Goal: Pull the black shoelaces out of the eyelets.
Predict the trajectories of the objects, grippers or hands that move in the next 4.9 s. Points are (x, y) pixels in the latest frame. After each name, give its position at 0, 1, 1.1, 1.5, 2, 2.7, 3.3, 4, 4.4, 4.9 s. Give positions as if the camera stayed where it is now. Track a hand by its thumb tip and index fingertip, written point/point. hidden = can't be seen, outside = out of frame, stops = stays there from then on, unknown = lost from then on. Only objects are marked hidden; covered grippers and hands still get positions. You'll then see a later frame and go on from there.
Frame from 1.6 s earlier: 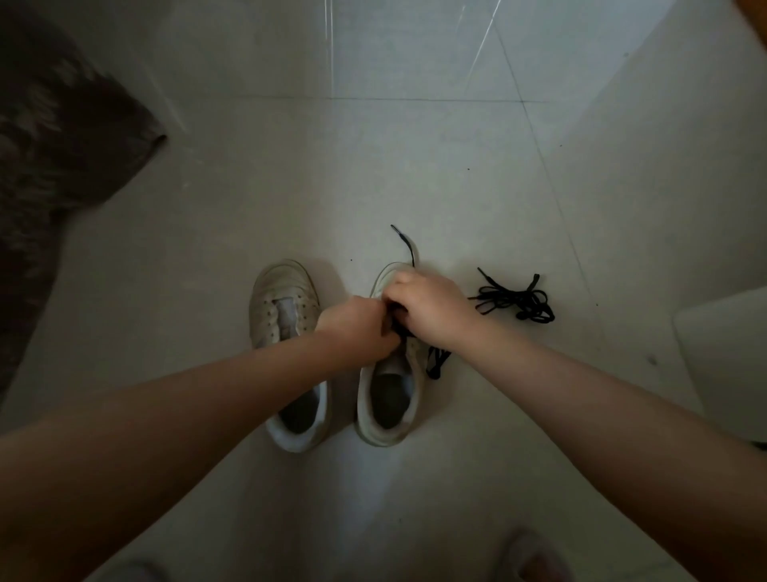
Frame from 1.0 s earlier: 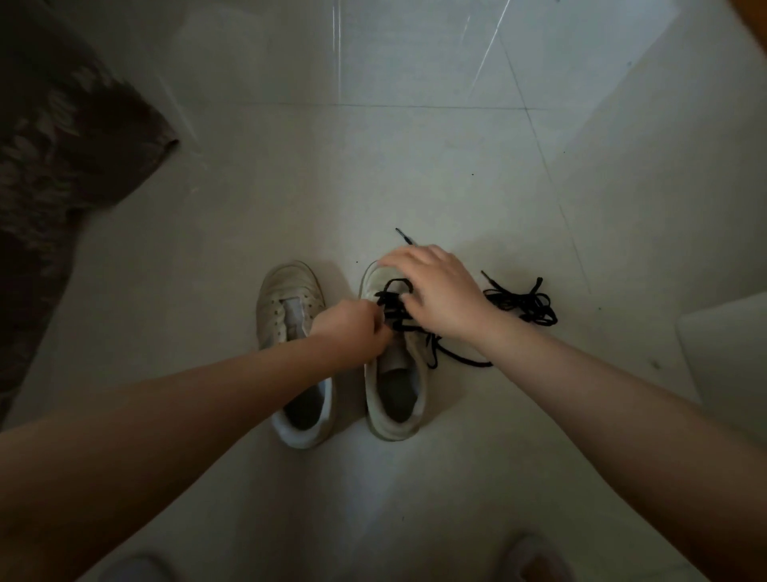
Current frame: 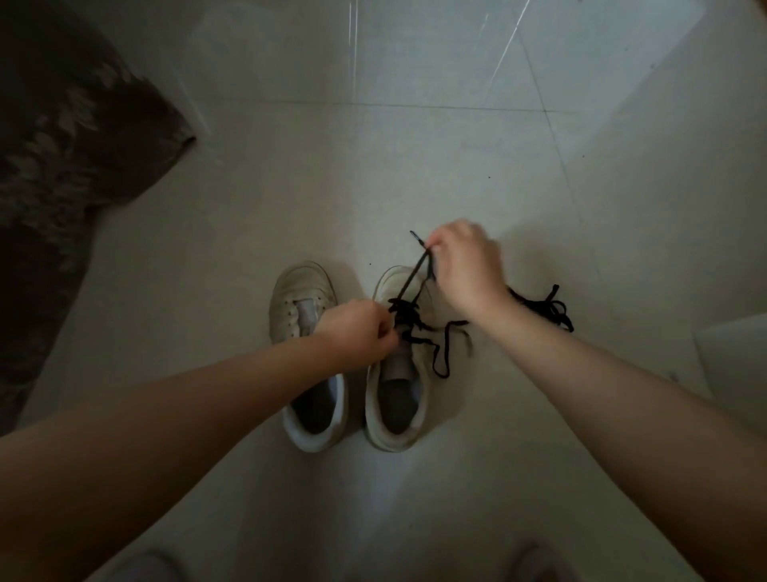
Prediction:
black shoelace: (417, 306) (413, 314) (417, 310) (421, 302) (418, 304) (422, 296) (424, 291) (434, 294) stops
left hand: (394, 325)/(374, 338) (400, 325)/(379, 339) (399, 325)/(378, 338) (435, 343)/(402, 350) (417, 343)/(397, 357) stops
right hand: (445, 252)/(428, 245) (401, 290)/(387, 292) (411, 254)/(401, 252) (420, 328)/(425, 328) (435, 309)/(437, 301) (414, 315)/(448, 332) (418, 313)/(427, 323) (482, 270)/(484, 288) (413, 317)/(438, 331) (447, 297)/(448, 314)

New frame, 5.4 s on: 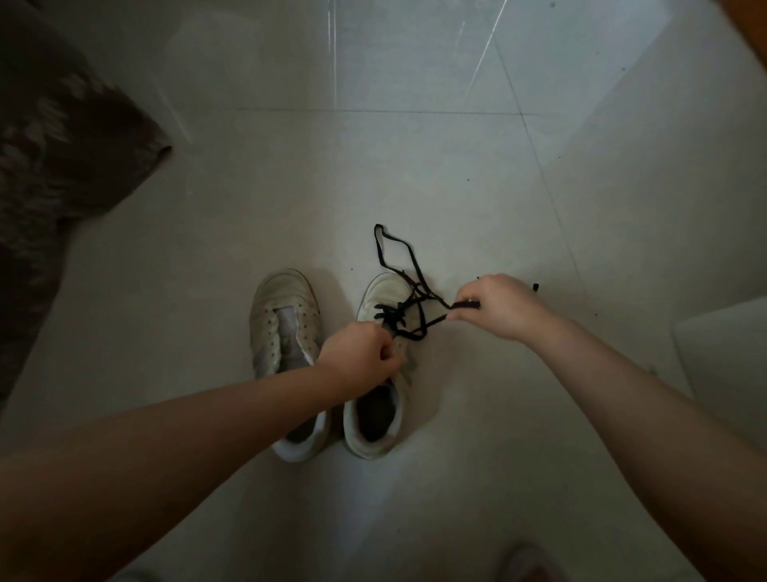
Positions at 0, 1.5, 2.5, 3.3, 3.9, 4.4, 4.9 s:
black shoelace: (415, 298) (401, 304) (397, 309) (399, 319) (403, 313) stops
left hand: (400, 348)/(377, 362) (398, 347)/(377, 361) (391, 331)/(370, 326) (380, 333)/(367, 339) (375, 334)/(366, 339) (391, 327)/(377, 332) (380, 326)/(367, 333)
right hand: (444, 312)/(458, 313) (417, 332)/(413, 331) (401, 311)/(396, 313) (390, 304)/(396, 311) (400, 291)/(396, 293) (387, 300)/(377, 299) (382, 308)/(397, 325)

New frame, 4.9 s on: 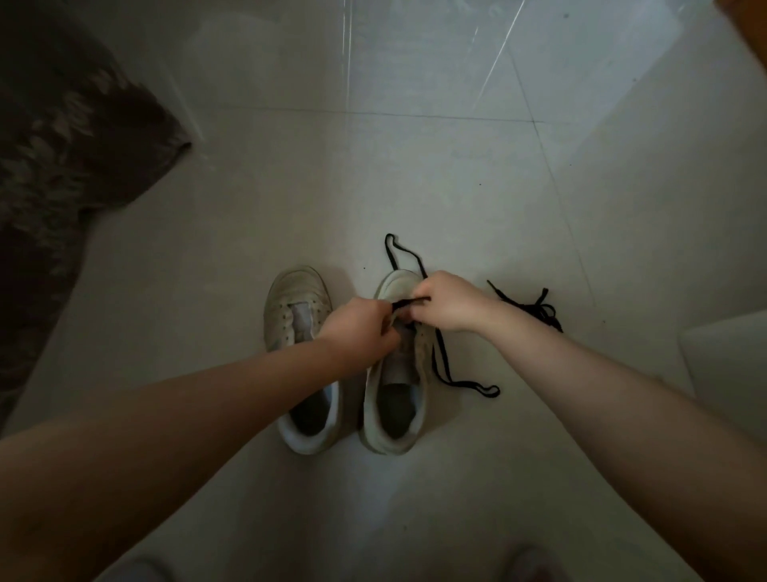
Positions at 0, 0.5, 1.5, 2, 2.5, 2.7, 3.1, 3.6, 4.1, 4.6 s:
black shoelace: (419, 312) (419, 313) (408, 301) (404, 305) (400, 309) (399, 310) (390, 294) (416, 295) (403, 309) (419, 286)
left hand: (393, 325)/(381, 331) (388, 320)/(377, 326) (382, 330)/(371, 337) (382, 330)/(367, 336) (391, 331)/(377, 335) (390, 333)/(378, 337) (393, 340)/(380, 339) (395, 334)/(383, 341) (394, 336)/(381, 340) (403, 327)/(402, 326)
right hand: (396, 307)/(410, 323) (403, 286)/(413, 311) (448, 231)/(437, 228) (412, 254)/(399, 256) (400, 300)/(382, 304) (400, 308)/(388, 312) (397, 310)/(380, 312) (448, 232)/(440, 233) (410, 282)/(396, 283) (443, 289)/(439, 293)

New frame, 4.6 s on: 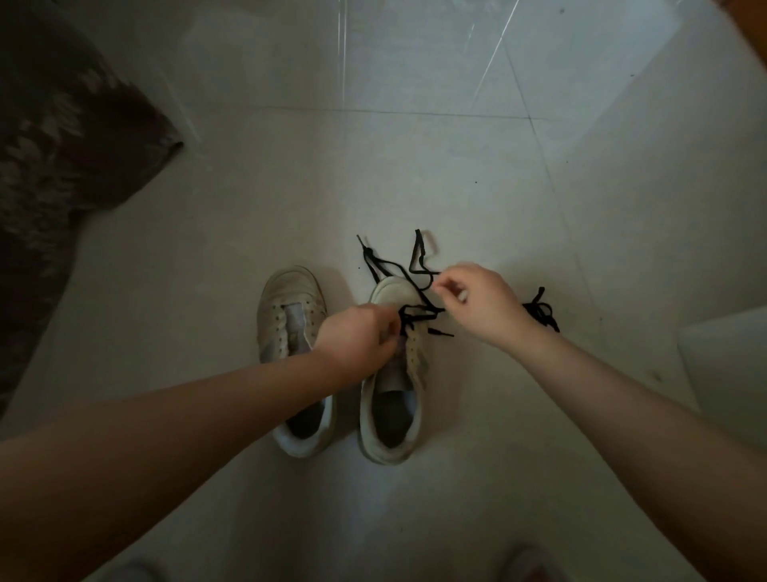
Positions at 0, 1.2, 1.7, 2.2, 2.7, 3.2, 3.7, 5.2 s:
black shoelace: (413, 286) (396, 269) (379, 272) (383, 273) (389, 277) (396, 278) stops
white sneaker: (392, 371) (392, 370) (391, 370) (376, 367) stops
left hand: (397, 328)/(396, 327) (354, 267)/(346, 255) (422, 352)/(397, 356) (404, 338)/(387, 348) (402, 336)/(387, 351) (402, 339)/(385, 357) (401, 338)/(382, 353) (403, 335)/(385, 350)
right hand: (437, 289)/(433, 293) (404, 320)/(411, 319) (407, 319)/(410, 328) (394, 306)/(408, 301) (422, 286)/(425, 280) (446, 262)/(451, 275) (456, 266)/(459, 282) (411, 318)/(408, 304)

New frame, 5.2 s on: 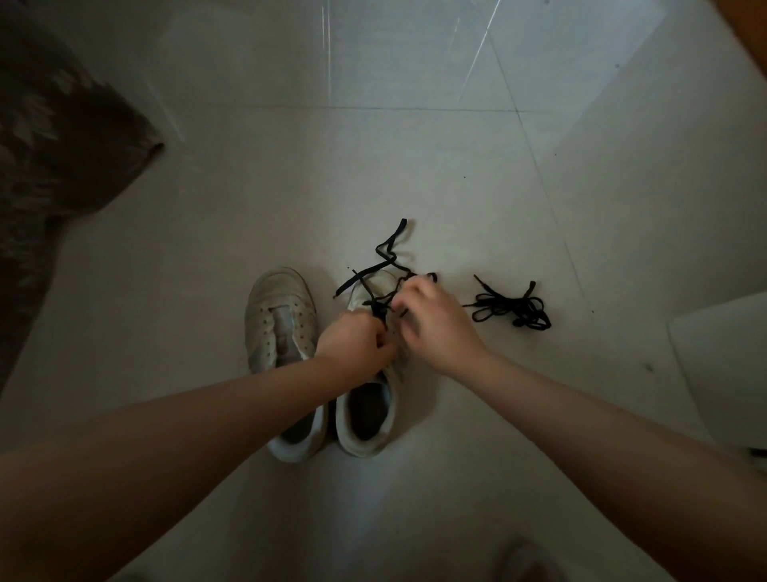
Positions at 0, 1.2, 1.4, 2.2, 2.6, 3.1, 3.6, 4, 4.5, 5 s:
black shoelace: (388, 274) (397, 277) (395, 280) (404, 333) (399, 331) (412, 333) (419, 335) (420, 336) (414, 321) (414, 324)
left hand: (394, 335)/(376, 350) (395, 328)/(380, 346) (385, 322)/(370, 311) (377, 333)/(386, 327) (379, 333)/(361, 304) (370, 331)/(362, 317) (383, 327)/(368, 314) (380, 326)/(363, 321) (365, 317)/(353, 317) (378, 318)/(365, 318)
right hand: (401, 317)/(398, 303) (451, 307)/(448, 308) (409, 312)/(403, 298) (389, 328)/(422, 348) (377, 295)/(370, 283) (388, 308)/(382, 312) (372, 291)/(387, 309) (368, 288)/(390, 307) (392, 272)/(399, 286) (365, 264)/(364, 282)

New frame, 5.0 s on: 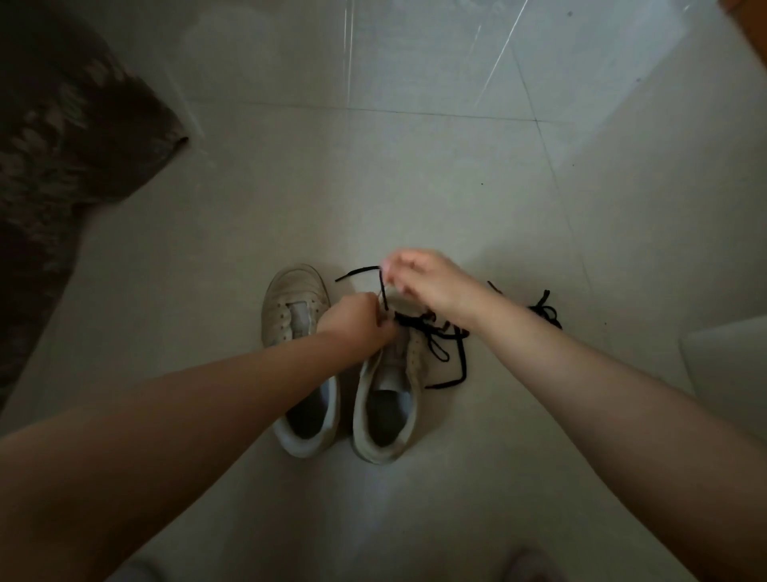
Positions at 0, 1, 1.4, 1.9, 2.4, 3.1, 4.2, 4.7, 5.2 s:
black shoelace: (431, 326) (432, 304) (427, 322) (430, 318) (434, 309) (425, 316) (435, 307) (418, 311) (439, 306)
left hand: (393, 318)/(380, 318) (393, 321)/(372, 318) (397, 321)/(374, 317) (395, 321)/(371, 316) (387, 322)/(366, 311) (390, 317)/(375, 304) (384, 317)/(389, 312) (395, 317)/(392, 312) (409, 321)/(391, 318)
right hand: (385, 264)/(384, 282) (417, 220)/(418, 232) (394, 297)/(397, 300) (438, 283)/(441, 269) (444, 200)/(436, 205) (413, 311)/(417, 319) (487, 286)/(485, 283) (413, 311)/(413, 308) (467, 245)/(462, 263)

